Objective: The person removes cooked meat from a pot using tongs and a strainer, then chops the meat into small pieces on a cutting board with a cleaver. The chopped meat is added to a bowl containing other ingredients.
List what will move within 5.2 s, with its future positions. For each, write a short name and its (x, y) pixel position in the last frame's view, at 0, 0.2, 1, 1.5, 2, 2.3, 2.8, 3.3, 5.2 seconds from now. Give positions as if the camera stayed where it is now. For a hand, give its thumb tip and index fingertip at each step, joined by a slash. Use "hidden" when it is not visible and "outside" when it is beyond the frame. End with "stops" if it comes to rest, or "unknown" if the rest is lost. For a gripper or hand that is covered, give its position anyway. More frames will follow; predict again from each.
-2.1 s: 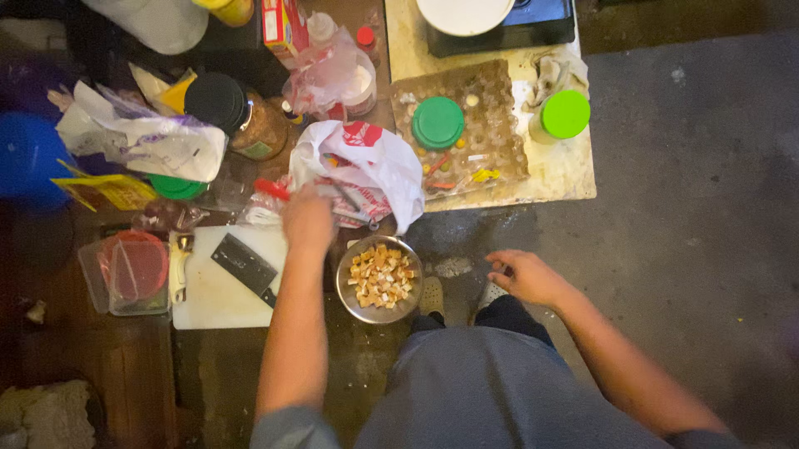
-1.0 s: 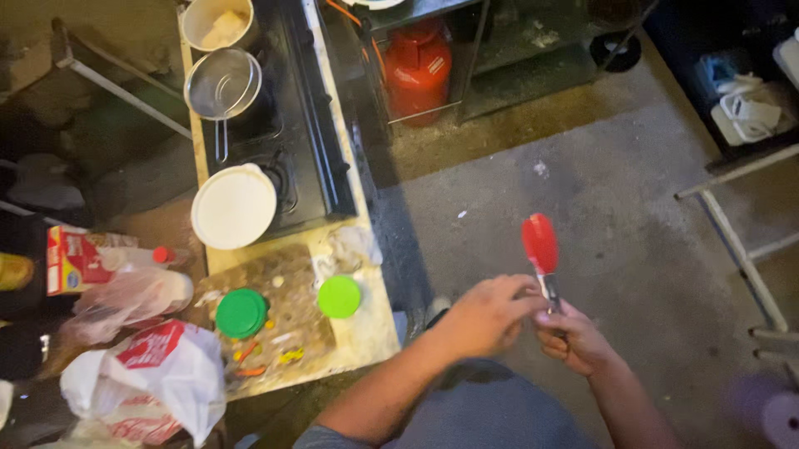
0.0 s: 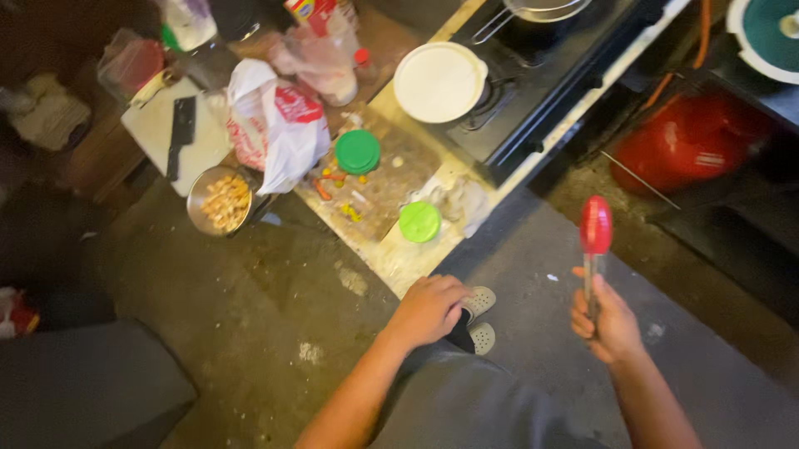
red-tipped metal tongs: (594, 262) (553, 258) (624, 211) (760, 69) outside outside outside outside hidden
metal mesh strainer: (539, 6) (539, 6) (539, 6) outside outside outside outside outside (546, 41)
left hand: (459, 307)/(471, 296) (459, 305)/(467, 293) (463, 79)/(460, 60) (497, 24)/(489, 41) (586, 19)/(582, 24) (659, 25)/(656, 32) (670, 17)/(667, 21) (618, 15)/(616, 23) (591, 108)/(587, 116)
right hand: (601, 277)/(575, 273) (560, 275)/(538, 271) (618, 233)/(608, 230) (756, 91)/(763, 88) outside outside outside outside outside

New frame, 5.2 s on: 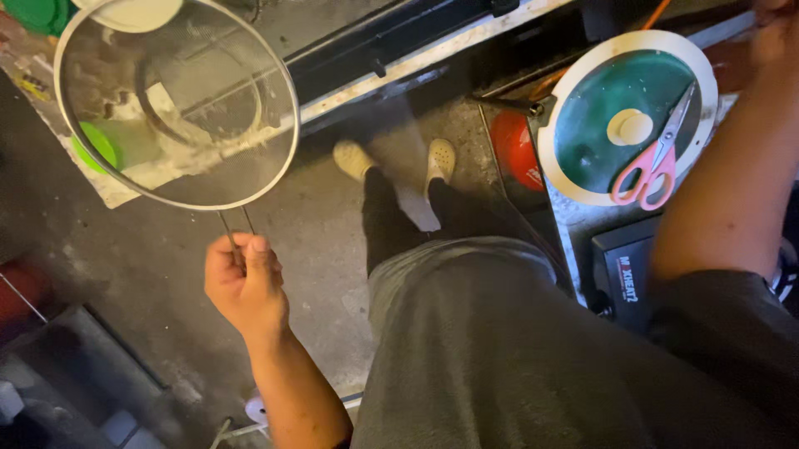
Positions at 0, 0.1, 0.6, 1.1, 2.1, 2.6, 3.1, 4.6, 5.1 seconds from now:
metal mesh strainer: (177, 102) (164, 87) (201, 60) outside outside outside outside outside outside
left hand: (258, 237)/(253, 241) (256, 224)/(249, 229) (268, 212)/(263, 217) (307, 102)/(301, 102) (455, 68)/(453, 75) outside outside outside outside

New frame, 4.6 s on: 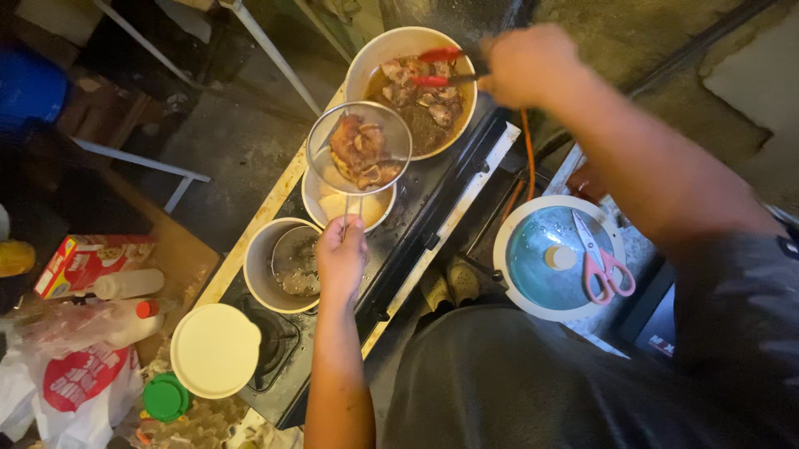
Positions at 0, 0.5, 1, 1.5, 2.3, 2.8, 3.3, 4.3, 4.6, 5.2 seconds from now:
red-tipped metal tongs: (457, 69) (429, 81) (443, 57) (463, 91) (463, 59) (418, 102) (467, 92) (415, 77) (459, 53) (463, 46)
metal mesh strainer: (358, 148) (351, 154) (353, 156) (362, 147) (326, 158) (366, 135) (333, 153) (369, 111) (365, 114) (362, 114)
pile of cooked meat pieces: (362, 151) (355, 157) (358, 159) (366, 150) (331, 159) (369, 137) (337, 155) (373, 120) stops
left hand: (360, 222)/(363, 222) (355, 226)/(359, 226) (358, 226)/(361, 226) (363, 217)/(368, 217) (335, 233)/(338, 233) (367, 217)/(369, 215) (343, 233)/(346, 232) (371, 185)/(375, 186) stops
right hand: (485, 88)/(493, 69) (461, 96)/(445, 61) (464, 71)/(467, 59) (489, 106)/(485, 72) (491, 70)/(488, 55) (455, 108)/(451, 95) (487, 105)/(502, 88) (449, 91)/(442, 66) (485, 65)/(496, 48) (486, 61)/(504, 42)

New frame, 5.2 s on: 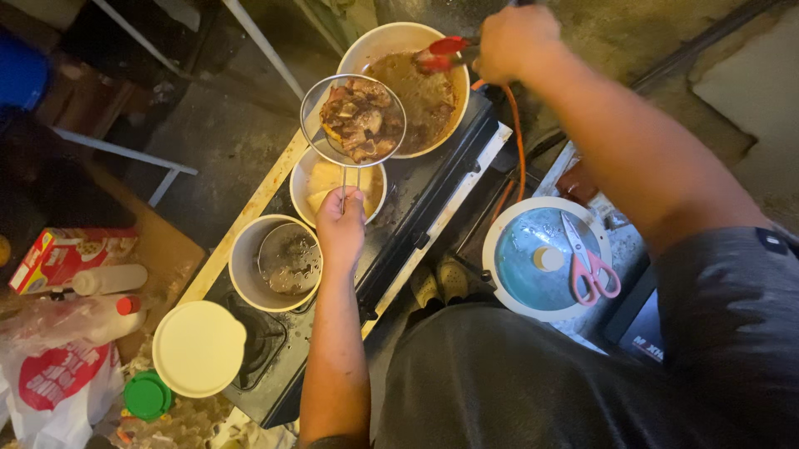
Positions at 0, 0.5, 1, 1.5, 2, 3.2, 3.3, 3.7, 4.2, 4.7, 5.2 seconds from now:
red-tipped metal tongs: (457, 52) (450, 58) (444, 75) (455, 80) (459, 34) (446, 94) (449, 83) (423, 94) (424, 83) (484, 50) (513, 69)
metal mesh strainer: (353, 121) (359, 121) (361, 120) (347, 119) (358, 112) (342, 122) (340, 124) (336, 118) (363, 107) (381, 91) (386, 82)
pile of cooked meat pieces: (360, 121) (366, 121) (368, 120) (354, 119) (368, 108) (351, 121) (350, 121) (345, 115) (369, 110) (390, 90) (395, 79)
left hand: (358, 194)/(361, 193) (366, 195)/(367, 194) (368, 195)/(371, 197) (359, 198)/(362, 201) (365, 198)/(368, 200) (355, 197)/(357, 199) (353, 197)/(356, 199) (350, 199)/(353, 201) (367, 183)/(371, 185) (386, 174)/(388, 178) (388, 166)/(391, 170)
right hand: (480, 69)/(499, 49) (474, 74)/(478, 60) (475, 98)/(480, 73) (480, 87)/(488, 72) (481, 61)/(500, 41) (476, 103)/(478, 95) (474, 99)/(481, 85) (451, 105)/(460, 97) (455, 95)/(451, 64) (514, 84)/(518, 45) (518, 118)/(538, 71)

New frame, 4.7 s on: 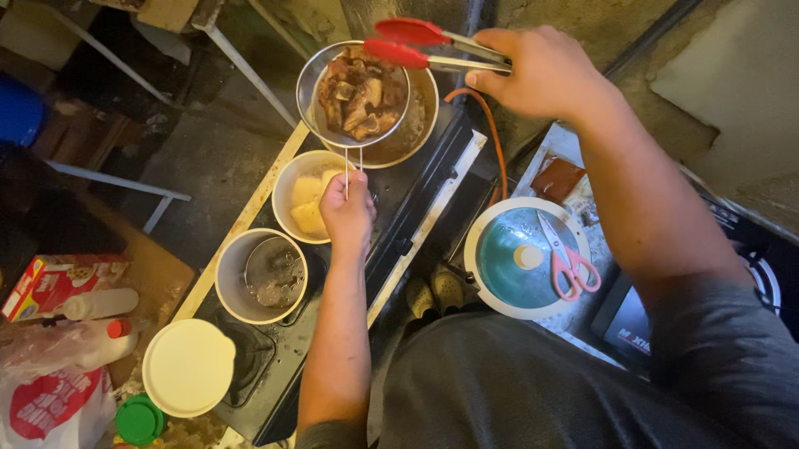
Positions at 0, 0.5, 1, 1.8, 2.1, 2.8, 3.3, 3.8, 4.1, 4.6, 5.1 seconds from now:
red-tipped metal tongs: (443, 50) (473, 67) (444, 210) outside outside outside outside outside outside outside outside
metal mesh strainer: (353, 95) (359, 87) (228, 235) outside outside outside outside outside outside outside outside
pile of cooked meat pieces: (362, 94) (366, 83) (242, 220) outside outside outside outside outside outside outside outside
left hand: (362, 175)/(365, 179) (363, 166)/(367, 171) (276, 321)/(276, 320) outside outside outside outside outside outside outside outside
right hand: (472, 80)/(476, 44) (482, 114)/(497, 69) (460, 244)/(466, 197) outside outside outside outside outside outside outside outside/(4, 391)

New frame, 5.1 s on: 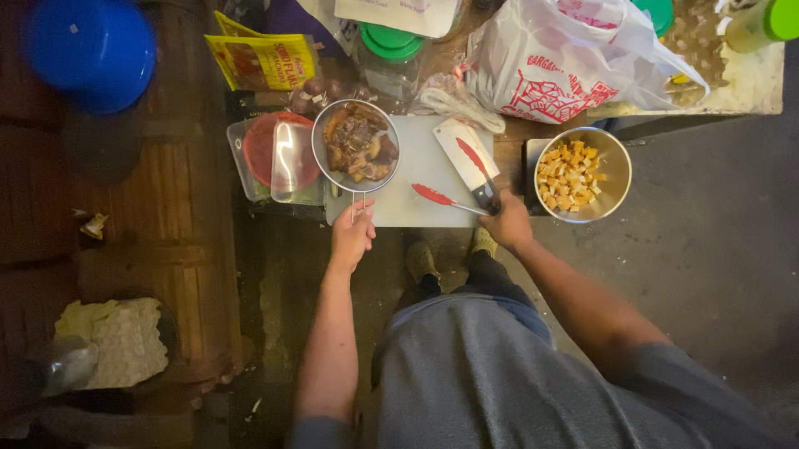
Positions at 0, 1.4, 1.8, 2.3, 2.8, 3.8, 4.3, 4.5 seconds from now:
red-tipped metal tongs: (467, 188) (355, 135) (327, 114) (344, 81) (395, 101) (391, 15) outside outside
metal mesh strainer: (356, 147) (368, 24) stops
black-handled cleaver: (468, 160) (468, 160) (446, 127) (460, 122) (461, 111) (460, 122) stops
pile of cooked meat pieces: (361, 143) (384, 5) stops
left hand: (371, 211)/(375, 204) (368, 162)/(357, 152) (322, 138)/(302, 126) (335, 101)/(334, 104) (393, 124)/(381, 120) (384, 50)/(371, 8) (429, 86)/(433, 63) (429, 85)/(432, 70)
right hand: (482, 218)/(495, 204) (433, 200)/(441, 182) (454, 174)/(468, 164) (458, 151)/(467, 149) (464, 144)/(474, 132) (463, 147)/(474, 145) (466, 143)/(474, 138) (466, 142)/(472, 136)

